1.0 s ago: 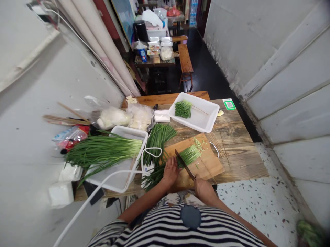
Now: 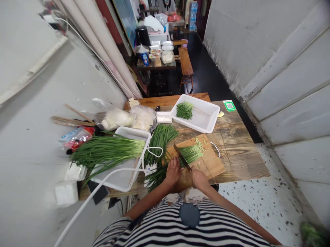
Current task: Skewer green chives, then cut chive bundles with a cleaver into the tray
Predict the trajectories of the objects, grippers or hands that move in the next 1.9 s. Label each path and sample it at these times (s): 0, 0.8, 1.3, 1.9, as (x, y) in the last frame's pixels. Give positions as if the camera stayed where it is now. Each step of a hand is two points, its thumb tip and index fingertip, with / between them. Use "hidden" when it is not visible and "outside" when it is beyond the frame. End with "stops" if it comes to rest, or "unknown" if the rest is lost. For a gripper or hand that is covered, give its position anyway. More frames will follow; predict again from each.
cleaver with wooden handle: (183, 158) (241, 149) stops
left hand: (182, 167)/(177, 157) (173, 153)/(174, 152) (161, 129)/(161, 128) (167, 127)/(155, 123)
right hand: (191, 171)/(191, 171) (239, 161)/(247, 160) (222, 160)/(223, 158) (210, 160)/(206, 158)

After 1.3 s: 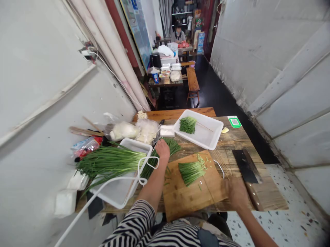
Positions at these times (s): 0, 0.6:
left hand: (163, 143)/(163, 142) (169, 141)/(158, 136)
right hand: (226, 182)/(227, 179) (213, 181)/(209, 178)

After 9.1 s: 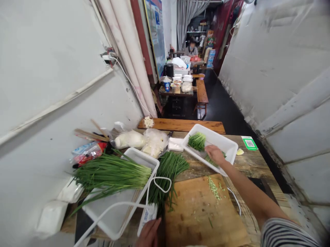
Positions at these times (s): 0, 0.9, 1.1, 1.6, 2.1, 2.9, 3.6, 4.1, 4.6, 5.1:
skewered bundle of green chives: hidden hidden hidden (110, 182) (87, 193) (66, 209) (94, 192) (94, 192) (94, 192) (93, 222)
white plastic tray of long chives: (123, 193) (123, 193) (123, 193) (123, 193) (120, 192) (118, 198) (120, 192) (118, 192) (118, 191) (124, 190)
left hand: (151, 234)/(160, 219) (145, 173)/(150, 167) (145, 172)/(148, 170) (121, 181)/(124, 180) (83, 188)/(90, 186) (42, 211)/(61, 201) (71, 223)/(64, 228) (93, 206)/(78, 220) (95, 205)/(79, 215) (117, 223)/(70, 223)
right hand: (207, 150)/(206, 152) (201, 228)/(198, 230) (194, 229)/(193, 236) (170, 239)/(167, 244) (116, 213)/(111, 206) (95, 230)/(88, 226) (112, 211)/(110, 210) (114, 209)/(112, 207) (110, 213)/(109, 210) (123, 240)/(117, 238)

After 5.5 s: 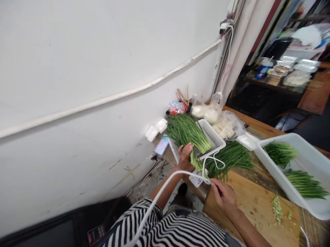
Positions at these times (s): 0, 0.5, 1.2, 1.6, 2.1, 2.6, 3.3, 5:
cleaver with wooden handle: outside outside outside outside outside (295, 245) (299, 238) (258, 206)
skewered bundle of green chives: (191, 156) (213, 189) (241, 200) (235, 197) (231, 195) (231, 194) (233, 197) (250, 203)
left hand: (199, 160)/(193, 147) (212, 183)/(219, 181) (262, 236)/(273, 213) (258, 224)/(264, 213) (258, 223)/(262, 211) (259, 223)/(263, 212) (257, 225)/(266, 208) (230, 197)/(232, 195)
right hand: (212, 184)/(208, 181) (234, 214)/(231, 214) outside outside outside outside outside (252, 225)/(246, 220)

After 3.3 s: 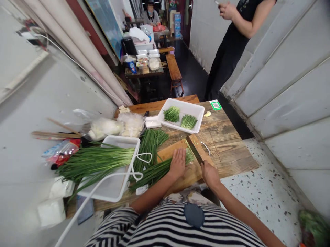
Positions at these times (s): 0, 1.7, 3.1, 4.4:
cleaver with wooden handle: (195, 150) (173, 158) (227, 148) (227, 148)
skewered bundle of green chives: (169, 165) (180, 156) (183, 156) (196, 114)
left hand: (188, 163)/(184, 150) (170, 166)/(172, 163) (159, 131)/(145, 128) (160, 171)/(163, 160)
right hand: (202, 164)/(203, 166) (183, 169)/(182, 169) unknown

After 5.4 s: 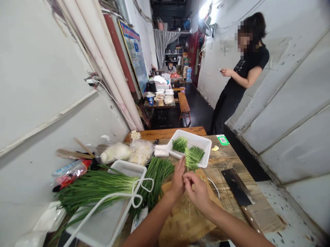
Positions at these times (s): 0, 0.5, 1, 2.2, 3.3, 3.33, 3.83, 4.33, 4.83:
skewered bundle of green chives: (191, 159) (181, 169) (183, 178) (187, 191) (194, 179) (195, 180) (196, 151) (195, 151) (193, 152)
left hand: (188, 174)/(185, 159) (173, 158)/(178, 154) (176, 164)/(179, 162) (181, 179)/(183, 183) (202, 190)/(197, 175) (202, 191)/(197, 175) (168, 235)/(176, 224) unknown
right hand: (188, 180)/(183, 178) (192, 193)/(188, 193) (201, 200)/(194, 191) (215, 194)/(213, 190) (197, 165)/(194, 169) (198, 163)/(195, 167) (193, 141)/(195, 144) (187, 157)/(188, 158) (191, 182)/(189, 179)

